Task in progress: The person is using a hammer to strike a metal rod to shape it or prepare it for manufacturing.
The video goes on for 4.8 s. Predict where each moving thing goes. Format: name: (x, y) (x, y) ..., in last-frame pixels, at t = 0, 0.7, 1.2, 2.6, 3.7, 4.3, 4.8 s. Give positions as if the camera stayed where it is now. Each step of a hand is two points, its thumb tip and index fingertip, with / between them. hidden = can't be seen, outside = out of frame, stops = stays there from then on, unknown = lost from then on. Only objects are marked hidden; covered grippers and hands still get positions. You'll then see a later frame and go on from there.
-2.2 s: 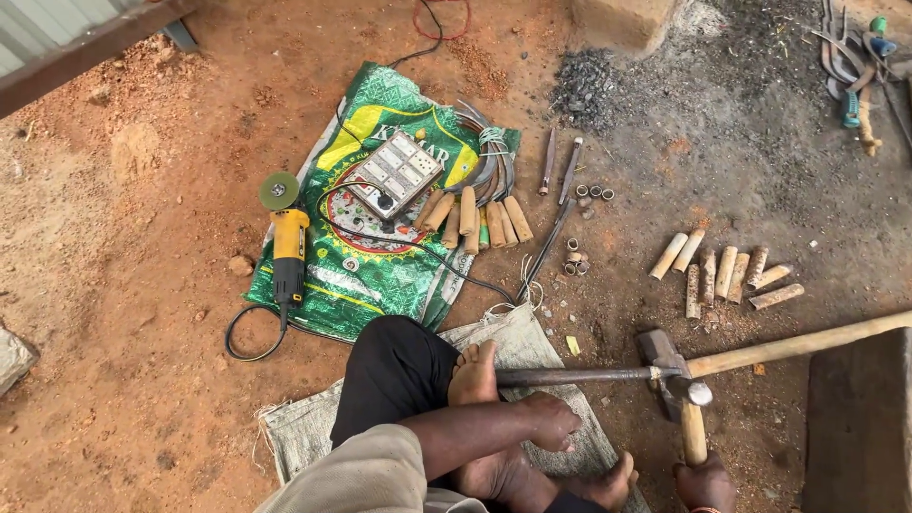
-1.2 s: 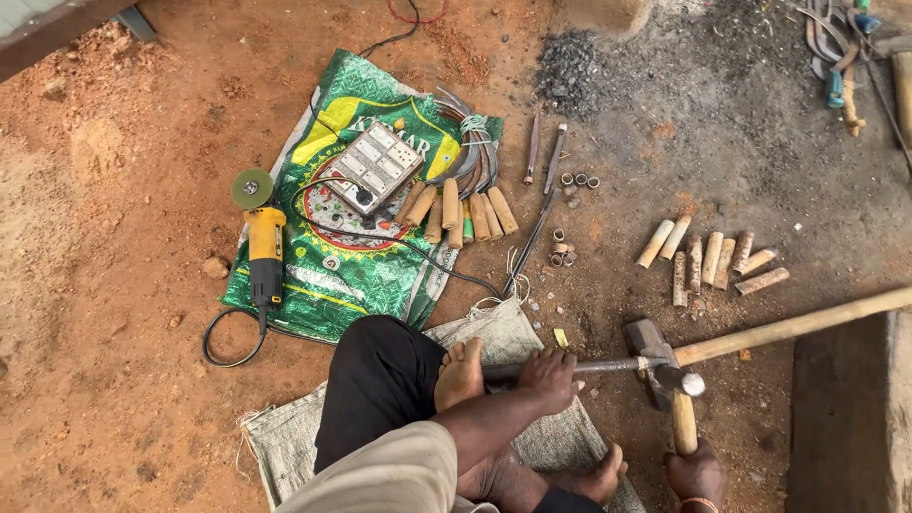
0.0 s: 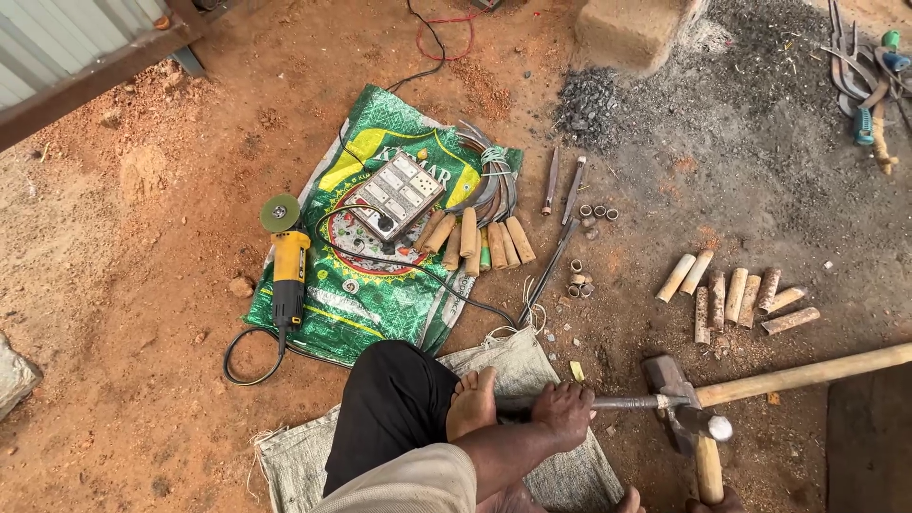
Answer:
short wooden-handled hammer: (707, 452) (709, 458) (727, 481) (754, 507) (740, 500) outside outside
tapered metal rod: (587, 405) (594, 406) (604, 424) (610, 454) (612, 451) stops
small metal ring: (661, 402) (662, 407) (676, 425) (684, 465) (682, 464) (688, 477) (686, 473)
left hand: (578, 420)/(581, 393) (576, 423)/(582, 398) (605, 433)/(589, 421) (622, 464)/(604, 443) (619, 470)/(608, 457) (617, 467)/(607, 458) (623, 480)/(616, 461)
right hand: (689, 495)/(708, 482) (693, 507)/(718, 494) (707, 502)/outside outside outside outside outside

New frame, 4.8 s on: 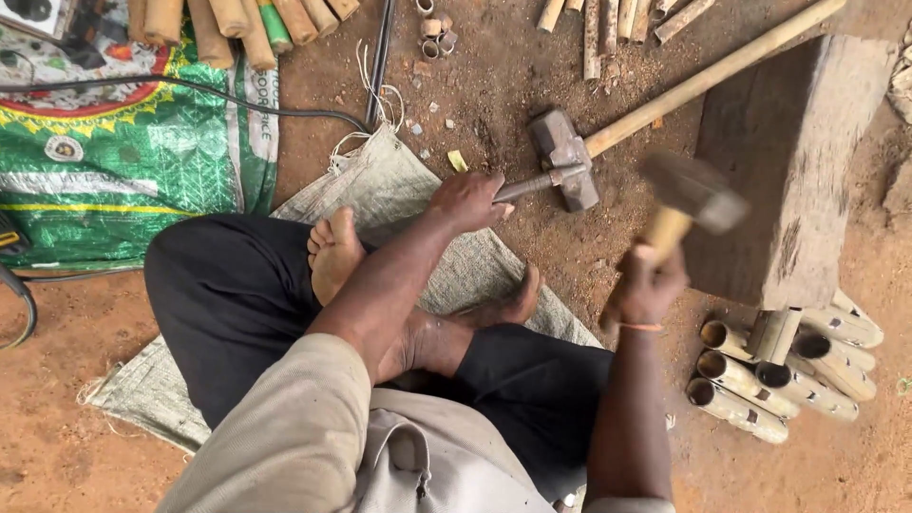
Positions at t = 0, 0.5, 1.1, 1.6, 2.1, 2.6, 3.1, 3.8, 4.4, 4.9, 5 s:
short wooden-handled hammer: (670, 225) (678, 219) (676, 267) (598, 227) (609, 230) (579, 227) (628, 226) hidden hidden hidden hidden
tapered metal rod: (499, 194) (498, 197) (501, 200) (503, 200) (508, 201) (499, 199) (511, 191) (553, 203) (507, 130) (499, 139) (495, 167)
small metal ring: (556, 177) (553, 179) (555, 183) (556, 180) (557, 186) (550, 182) (558, 177) (757, 223) (715, 318) (682, 253) (656, 244)
left hand: (504, 213)/(494, 195) (506, 207)/(489, 200) (504, 219)/(496, 202) (505, 211)/(501, 186) (514, 205)/(503, 209) (505, 180)/(498, 181) (516, 210)/(502, 194) (525, 240)/(506, 214) (505, 176)/(480, 159) (496, 188)/(483, 160) (503, 202)/(488, 178)
right hand: (639, 245)/(640, 240) (643, 243)/(639, 237) (632, 271)/(642, 253) (583, 238)/(605, 240) (589, 241)/(605, 243) (574, 248)/(600, 245) (618, 252)/(641, 254) (717, 203)/(773, 161) (636, 323)/(727, 258) (625, 249)/(702, 210) (589, 258)/(658, 199)

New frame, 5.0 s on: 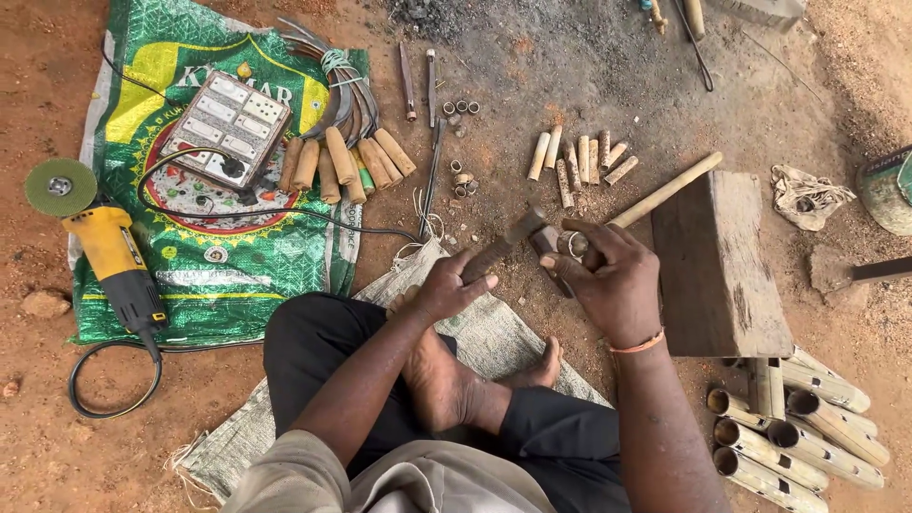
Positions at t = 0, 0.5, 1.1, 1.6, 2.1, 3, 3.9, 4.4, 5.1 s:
short wooden-handled hammer: hidden hidden (595, 327) (647, 303) (601, 293) (566, 304) (569, 312) (549, 310) (560, 312)
tapered metal rod: (484, 259) (501, 274) (483, 305) (476, 306) (474, 304) (492, 292) stops
small metal ring: (576, 245) (538, 253) (530, 285) (528, 284) (528, 278) (537, 273) hidden hidden (533, 269)
left hand: (494, 280)/(481, 270) (508, 297)/(492, 284) (479, 323)/(462, 307) (481, 314)/(461, 302) (476, 312)/(463, 297) (492, 306)/(480, 295) (498, 298)/(480, 297) (488, 300)/(475, 285) (494, 302)/(476, 290)
right hand: (543, 263)/(567, 221) (524, 270)/(544, 274) (590, 368)/(618, 348) (614, 326)/(619, 321) (582, 330)/(595, 318) (578, 335)/(592, 317) (572, 326)/(590, 309) (560, 344)/(569, 325) (566, 350)/(572, 336)

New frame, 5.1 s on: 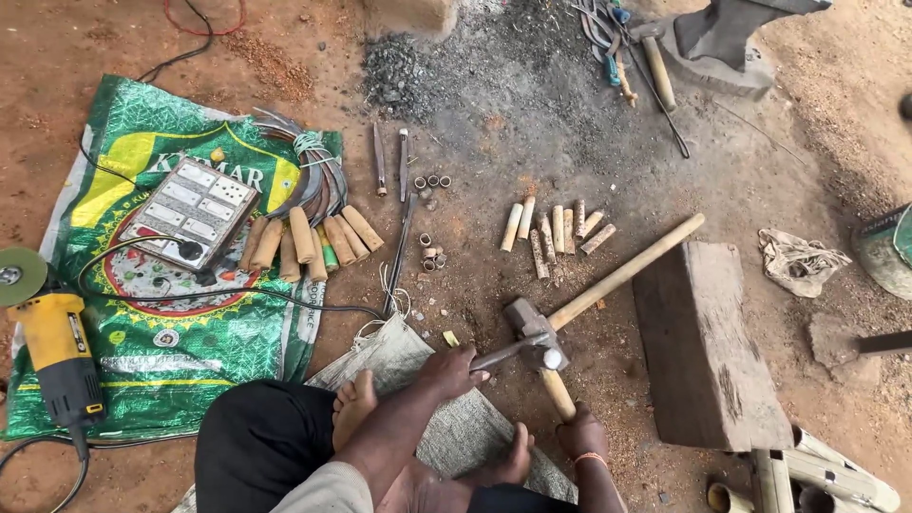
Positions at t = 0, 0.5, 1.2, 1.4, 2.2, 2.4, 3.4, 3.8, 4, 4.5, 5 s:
short wooden-handled hammer: (556, 388) (560, 388) (559, 390) (559, 389) outside (901, 386) (798, 401) (739, 410) (612, 383) (620, 385) (670, 404)
tapered metal rod: (482, 363) (480, 366) (480, 367) (482, 368) (491, 357) (493, 358) (513, 356) (498, 362) stops
small metal ring: (526, 343) (526, 346) (525, 347) (526, 348) (531, 338) (533, 339) (556, 340) (532, 344) stops
left hand: (486, 378)/(467, 364) (486, 386)/(468, 370) (490, 388)/(470, 370) (491, 388)/(472, 372) (484, 372)/(469, 354) (489, 377)/(472, 363) (515, 370)/(504, 358) (500, 371)/(482, 362) (498, 371)/(482, 362) (494, 375)/(478, 373) (498, 369)/(484, 365)
right hand: (564, 430)/(569, 414) (563, 430)/(573, 415) (556, 428)/(572, 415) (549, 416)/(568, 408) outside (796, 438)/(819, 445) unknown

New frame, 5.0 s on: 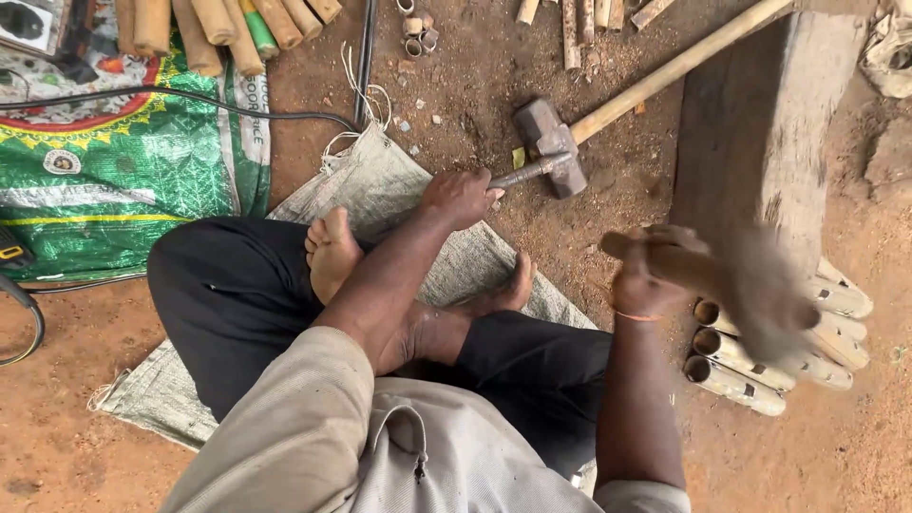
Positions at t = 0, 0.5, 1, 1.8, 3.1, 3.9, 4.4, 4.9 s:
short wooden-handled hammer: (712, 275) (677, 230) (592, 185) (590, 190) (643, 249) (675, 224) (648, 209) (643, 214)
tapered metal rod: (496, 184) (511, 168) (510, 161) (493, 171) (479, 201) (487, 197) stops
small metal ring: (546, 165) (551, 154) (567, 144) (559, 151) (547, 175) (542, 174) stops
left hand: (499, 193)/(480, 185) (508, 178)/(493, 153) (518, 137)/(493, 134) (502, 184)/(477, 162) (485, 210)/(465, 199) (491, 206)/(470, 201) stops
right hand: (637, 230)/(650, 236) (622, 230)/(642, 230) (585, 237)/(600, 226) (575, 239)/(589, 230) (608, 242)/(625, 237) (607, 246)/(622, 239) (601, 239)/(618, 230) (600, 241)/(617, 230)

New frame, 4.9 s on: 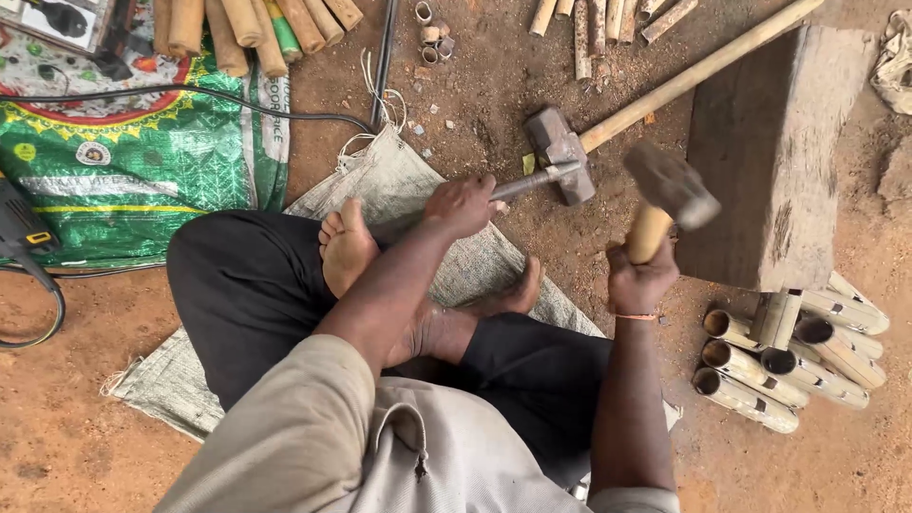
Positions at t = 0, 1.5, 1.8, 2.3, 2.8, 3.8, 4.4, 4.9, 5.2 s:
tapered metal rod: (499, 192) (544, 189) (557, 191) (538, 132) (542, 130) (534, 103) (567, 129) (531, 124) (492, 111)
small metal ring: (553, 172) (619, 192) (813, 151) hidden hidden hidden (514, 126) (514, 126) hidden
small rusty metal ring: (429, 34) (429, 34) (429, 34) (429, 34) (429, 34) hidden (657, 67) (567, 87) (517, 67)
left hand: (496, 208)/(483, 198) (534, 229)/(534, 194) (539, 228)/(525, 205) (522, 182)/(503, 169) (518, 179)/(497, 170) (504, 155)/(486, 148) (529, 176)/(515, 151) (510, 172)/(497, 149) (479, 155)/(464, 145)
right hand: (609, 244)/(627, 234) (583, 175)/(578, 175) (750, 112)/(758, 115) (529, 206)/(542, 191) (557, 144)/(571, 118) (496, 41)/(496, 23) (662, 93)/(691, 54) (561, 102)/(566, 89) (512, 146)/(522, 139)

